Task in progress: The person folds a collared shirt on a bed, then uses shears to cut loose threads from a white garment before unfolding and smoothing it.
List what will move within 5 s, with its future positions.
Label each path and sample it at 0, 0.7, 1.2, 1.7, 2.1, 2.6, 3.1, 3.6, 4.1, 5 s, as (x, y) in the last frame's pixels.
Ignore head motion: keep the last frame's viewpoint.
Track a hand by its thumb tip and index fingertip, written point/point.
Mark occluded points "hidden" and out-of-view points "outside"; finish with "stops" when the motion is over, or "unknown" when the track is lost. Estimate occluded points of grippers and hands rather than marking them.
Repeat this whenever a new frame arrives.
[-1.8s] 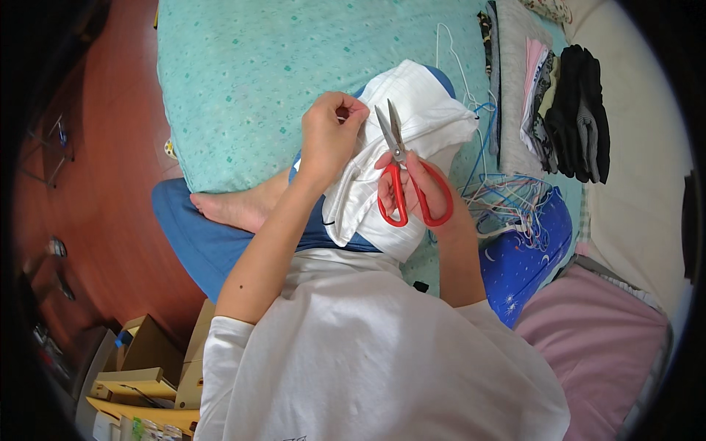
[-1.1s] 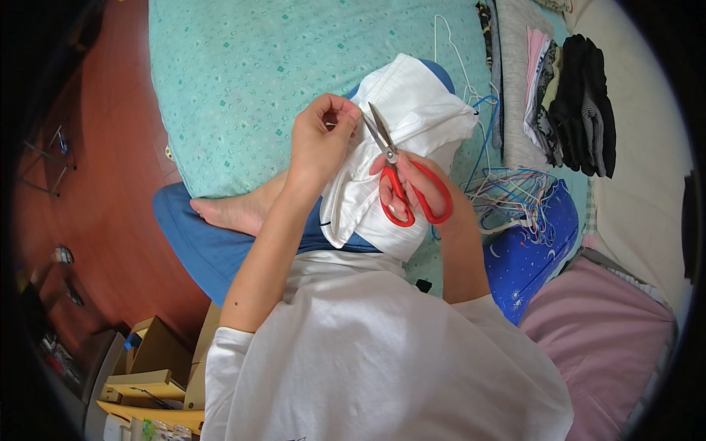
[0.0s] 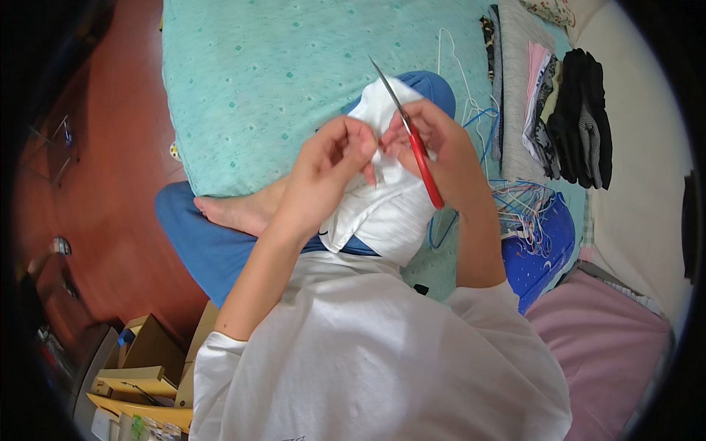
red-handled scissors: (411, 132) (371, 169) (373, 161) (367, 162) (380, 156) (393, 205) (377, 211) stops
white shirt with dark piping: (382, 182) (350, 194) (349, 192) (346, 192) (347, 189) (358, 180) (366, 176) stops
left hand: (373, 140)/(374, 142) (327, 185)/(333, 171) (334, 196)/(329, 186) (333, 193)/(325, 187) (335, 192)/(332, 188) (331, 187)/(334, 181) (334, 190)/(337, 176) (336, 189)/(339, 176) (336, 189)/(340, 176) (339, 194)/(338, 182)
right hand: (392, 146)/(395, 125) (343, 187)/(355, 157) (345, 180)/(356, 155) (341, 177)/(354, 151) (351, 173)/(362, 150) (374, 229)/(388, 193) (358, 230)/(374, 201) (354, 227)/(368, 198) (352, 225)/(368, 198) (352, 232)/(369, 201)

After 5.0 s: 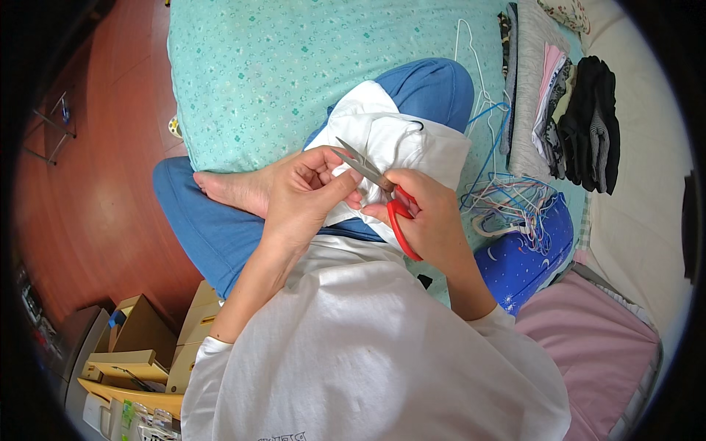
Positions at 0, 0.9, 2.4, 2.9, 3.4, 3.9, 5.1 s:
red-handled scissors: (390, 192) (390, 191) (387, 188) (426, 150) (477, 134) (431, 151) (498, 148)
white shirt with dark piping: (394, 152) (391, 152) (362, 167) (362, 167) (362, 167) (360, 168) (401, 152)
left hand: (357, 173)/(356, 161) (355, 172)/(352, 163) (320, 150)/(322, 143) (277, 135)/(283, 142) (122, 177)/(120, 174) (330, 197)/(331, 184) (340, 203)/(343, 192)
right hand: (367, 215)/(387, 183) (366, 209)/(387, 183) (383, 203)/(399, 181) (405, 152)/(425, 138) (459, 125)/(469, 123) (414, 149)/(428, 135) (488, 140)/(486, 129)

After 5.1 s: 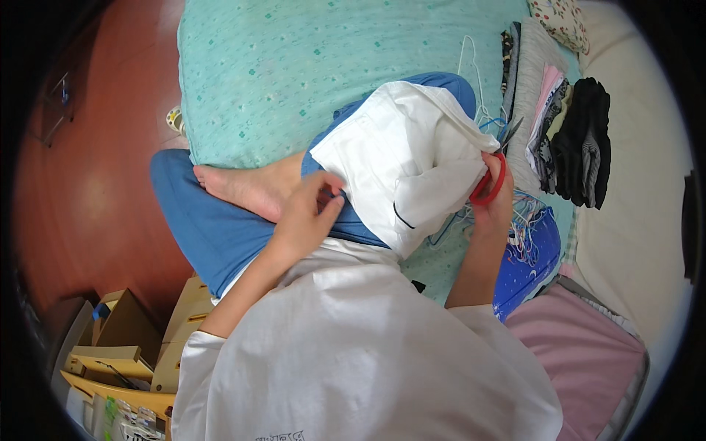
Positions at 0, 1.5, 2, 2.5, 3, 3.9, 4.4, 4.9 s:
red-handled scissors: (496, 161) (493, 170) (475, 174) (458, 178) stops
white shirt with dark piping: (403, 160) (315, 126) (287, 128) (287, 129) (288, 126) outside hidden hidden
left hand: (342, 205)/(345, 195) (186, 115)/(199, 104) (203, 136)/(189, 133) (249, 137)/(250, 129) (270, 140)/(267, 127) outside unknown
right hand: (486, 153)/(484, 142) (499, 145)/(498, 144) (454, 160)/(466, 154) (466, 155)/(481, 160) (331, 60)/(336, 57) unknown

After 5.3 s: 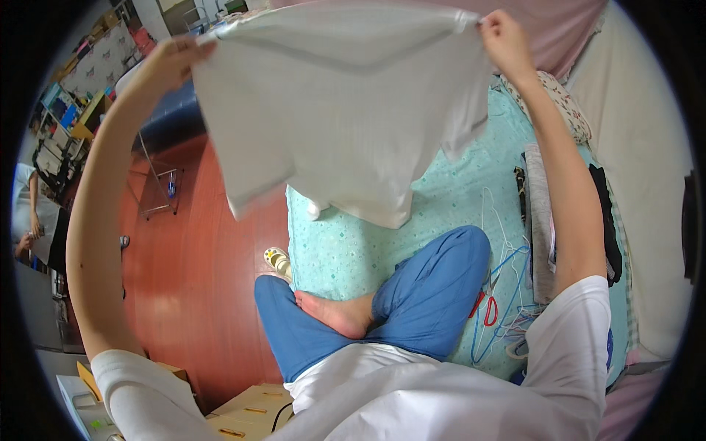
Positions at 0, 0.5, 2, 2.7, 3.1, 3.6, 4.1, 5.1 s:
white shirt with dark piping: (347, 105) (349, 95) (357, 176) (350, 196) (361, 192) (364, 205) (357, 205) (361, 210)
left hand: (214, 46)/(209, 65) (214, 12)/(216, 19) (298, 241)/(298, 239) (311, 282)/(312, 275) (300, 275)/(299, 270) (314, 298)/(311, 298) (291, 271)/(286, 272) (258, 274)/(266, 267)
right hand: (480, 20)/(484, 23) (487, 7)/(487, 14) (442, 223)/(444, 223) (430, 209)/(439, 211) (473, 200)/(473, 199) (470, 209)/(478, 194) (439, 218)/(439, 205) (378, 250)/(376, 239)

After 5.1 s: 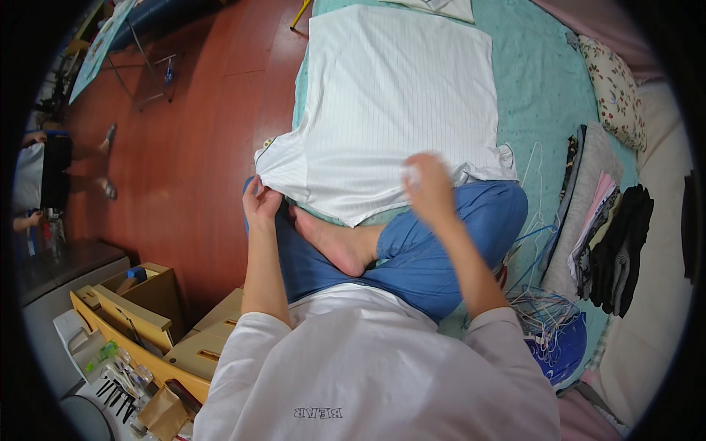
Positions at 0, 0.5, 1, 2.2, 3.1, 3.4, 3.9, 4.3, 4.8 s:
white shirt with dark piping: (395, 116) (398, 117) (405, 109) (430, 115) (421, 106) (416, 99) (415, 102) (419, 101) (420, 110)
left hand: (256, 175)/(267, 166) (244, 167)/(251, 160) (298, 130)/(292, 116) (331, 127)/(328, 124) (332, 131)/(328, 127) (333, 132)/(328, 128) (334, 131)/(330, 127) (332, 128)/(328, 125) (352, 187)/(345, 185)
right hand: (410, 180)/(411, 165) (352, 231)/(352, 225) (353, 230)/(351, 217) (404, 68)/(404, 49) (419, 15)/(407, 19) (403, 11)/(394, 14) (399, 8)/(392, 11) (429, 128)/(432, 128) (418, 154)/(423, 151)

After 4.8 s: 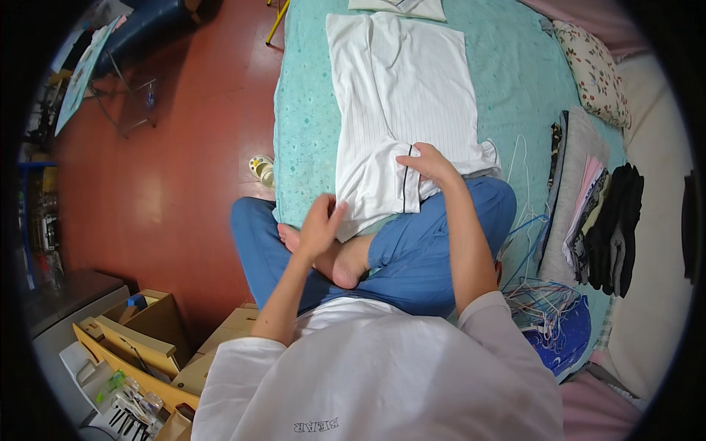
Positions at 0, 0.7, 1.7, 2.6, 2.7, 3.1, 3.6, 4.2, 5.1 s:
white shirt with dark piping: (399, 116) (398, 126) (394, 125) (396, 112) (407, 110) (405, 120) (397, 133) (383, 143) (389, 128)
left hand: (338, 200)/(331, 199) (358, 185)/(353, 178) (283, 142)/(289, 137) (332, 179)/(324, 169) (377, 203)/(363, 173) (347, 195)/(349, 193) (261, 185)/(279, 168) (267, 206)/(256, 195) (305, 192)/(308, 199)
right hand: (402, 161)/(407, 157) (408, 163)/(418, 148) (405, 161)/(415, 147) (400, 153)/(412, 142) (396, 146)/(405, 134) (387, 160)/(377, 149) (483, 160)/(490, 153) (472, 172)/(467, 159) (469, 134)/(471, 136)

